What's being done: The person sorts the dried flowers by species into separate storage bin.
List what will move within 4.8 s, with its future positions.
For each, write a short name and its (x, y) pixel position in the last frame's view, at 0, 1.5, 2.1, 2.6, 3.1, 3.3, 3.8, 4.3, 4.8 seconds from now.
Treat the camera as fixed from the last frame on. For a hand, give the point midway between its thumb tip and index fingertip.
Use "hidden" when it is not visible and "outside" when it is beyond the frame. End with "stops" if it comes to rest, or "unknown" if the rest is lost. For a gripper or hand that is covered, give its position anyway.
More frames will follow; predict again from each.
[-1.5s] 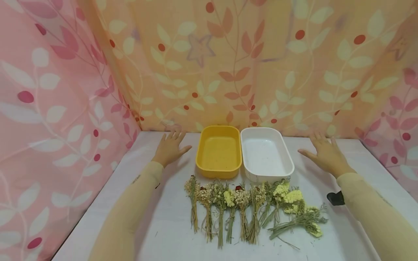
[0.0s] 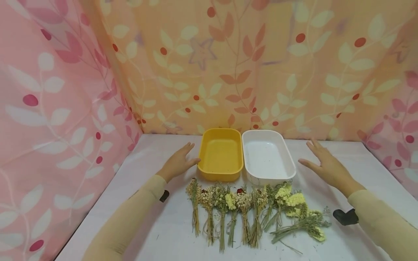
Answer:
left hand: (196, 151) (198, 160) stops
right hand: (304, 152) (304, 170) (298, 180) (294, 193) (292, 201) (292, 206) (291, 216) (293, 222) (294, 233)

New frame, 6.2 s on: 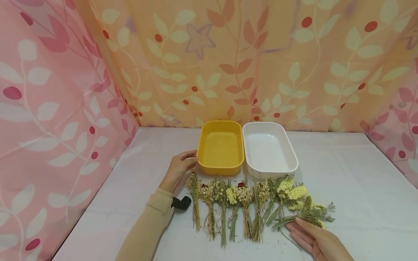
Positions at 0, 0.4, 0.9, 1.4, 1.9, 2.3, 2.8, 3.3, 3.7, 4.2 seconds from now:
dried bouquet with green spikes and yellow flowers: (306, 216) (307, 216) (310, 215) (316, 208) (309, 199) (300, 190) (288, 179) (283, 168) (277, 163) (268, 157)
right hand: (295, 220) (295, 216) (298, 220) (302, 216) (304, 205) (296, 199) (285, 190) (279, 180) (274, 174) (267, 168)

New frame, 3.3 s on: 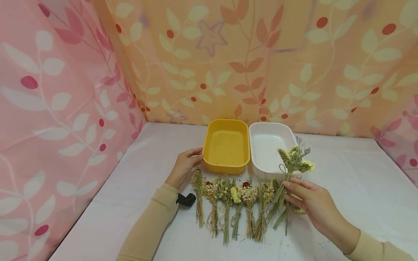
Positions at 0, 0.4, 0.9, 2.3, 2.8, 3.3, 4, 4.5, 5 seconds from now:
dried bouquet with green spikes and yellow flowers: (291, 170) (284, 163) (276, 157) (250, 142) (241, 138) (234, 131) (224, 134) (221, 139) (220, 144)
right hand: (284, 181) (279, 175) (273, 168) (248, 150) (241, 146) (233, 139) (223, 142) (219, 146) (217, 151)

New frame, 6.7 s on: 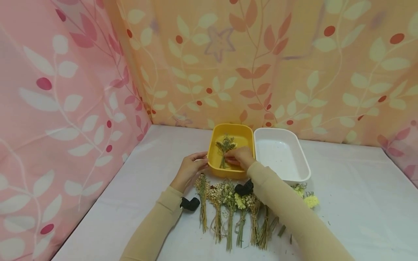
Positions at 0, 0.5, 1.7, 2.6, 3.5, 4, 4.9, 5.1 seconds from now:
right hand: (225, 153) (225, 150) (254, 166) (285, 192) (304, 211) (304, 218) (297, 222) (295, 222)

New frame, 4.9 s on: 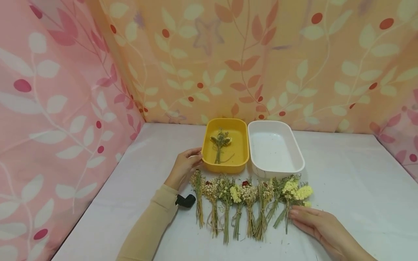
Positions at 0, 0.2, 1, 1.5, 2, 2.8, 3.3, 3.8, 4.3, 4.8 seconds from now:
dried bouquet with fluffy yellow flowers: (292, 196) (292, 196) (291, 198) (294, 199) (305, 198) (284, 175) (268, 162) (261, 153) (250, 148) (239, 141)
right hand: (293, 213) (291, 213) (287, 206) (291, 206) (301, 203) (281, 181) (264, 168) (258, 159) (248, 154) (238, 147)

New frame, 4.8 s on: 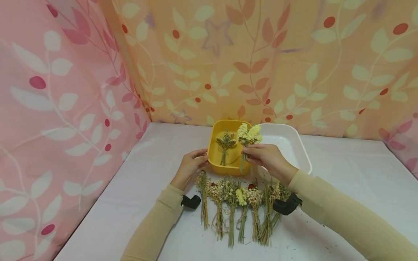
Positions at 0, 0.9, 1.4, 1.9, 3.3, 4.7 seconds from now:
dried bouquet with fluffy yellow flowers: (246, 143) (230, 137) (226, 141) (224, 141) (223, 145) (223, 145)
right hand: (245, 150) (228, 141) (223, 144) (221, 144) (219, 148) (218, 148)

